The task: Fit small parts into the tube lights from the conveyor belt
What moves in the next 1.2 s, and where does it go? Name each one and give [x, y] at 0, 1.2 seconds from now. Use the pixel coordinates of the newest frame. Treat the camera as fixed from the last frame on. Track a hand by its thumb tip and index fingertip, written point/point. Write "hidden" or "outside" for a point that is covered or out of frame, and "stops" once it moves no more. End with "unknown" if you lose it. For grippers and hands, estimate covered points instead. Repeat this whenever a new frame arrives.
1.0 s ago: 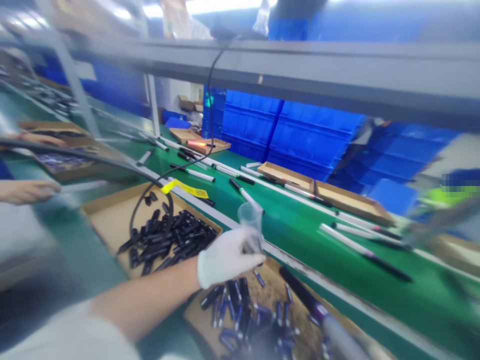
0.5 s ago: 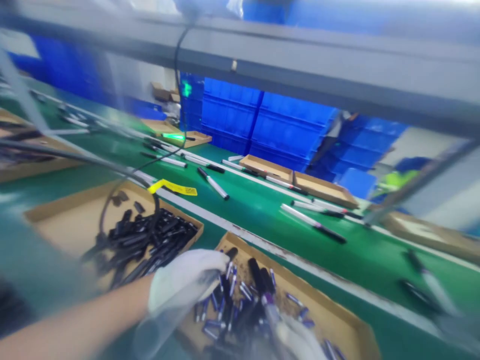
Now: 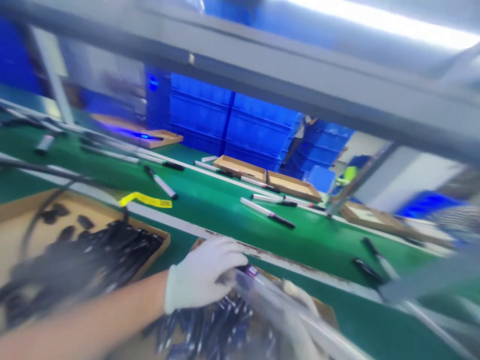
tube light with black handle and purple ring: [259, 280] [211, 195]
clear tube light with black handle: [244, 284] [192, 208]
black-handled tube light: [375, 278] [352, 266]
left hand: [228, 277]/[245, 266] [221, 222]/[221, 216]
right hand: [287, 311]/[286, 288] [357, 262]/[351, 265]

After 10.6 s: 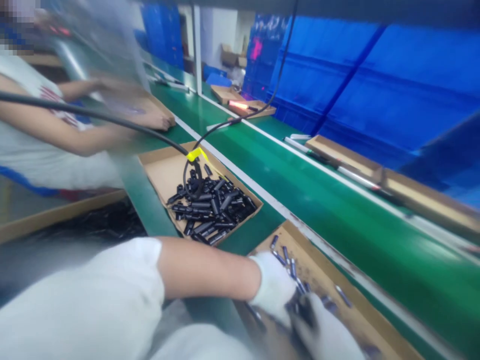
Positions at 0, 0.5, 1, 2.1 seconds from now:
handful of black plastic caps: [304, 312] [316, 320] [328, 314] [237, 212]
left hand: [291, 325]/[281, 298] [258, 324]/[267, 321] [273, 314]/[270, 304] [232, 200]/[231, 195]
right hand: [301, 308]/[301, 310] [314, 323]/[309, 319] [317, 310]/[320, 309] [248, 209]/[249, 208]

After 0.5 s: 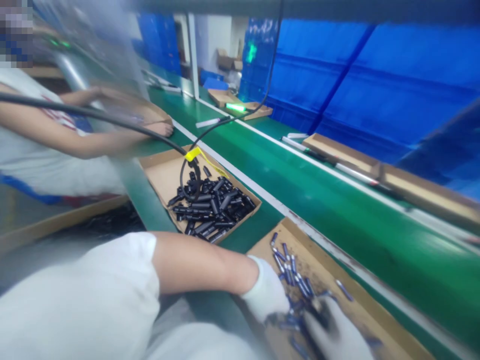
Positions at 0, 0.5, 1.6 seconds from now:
handful of black plastic caps: [319, 315] [330, 308] [236, 210]
left hand: [260, 320]/[269, 318] [275, 310]/[272, 300] [230, 199]/[230, 194]
right hand: [316, 317]/[311, 314] [319, 304]/[322, 303] [246, 207]/[248, 206]

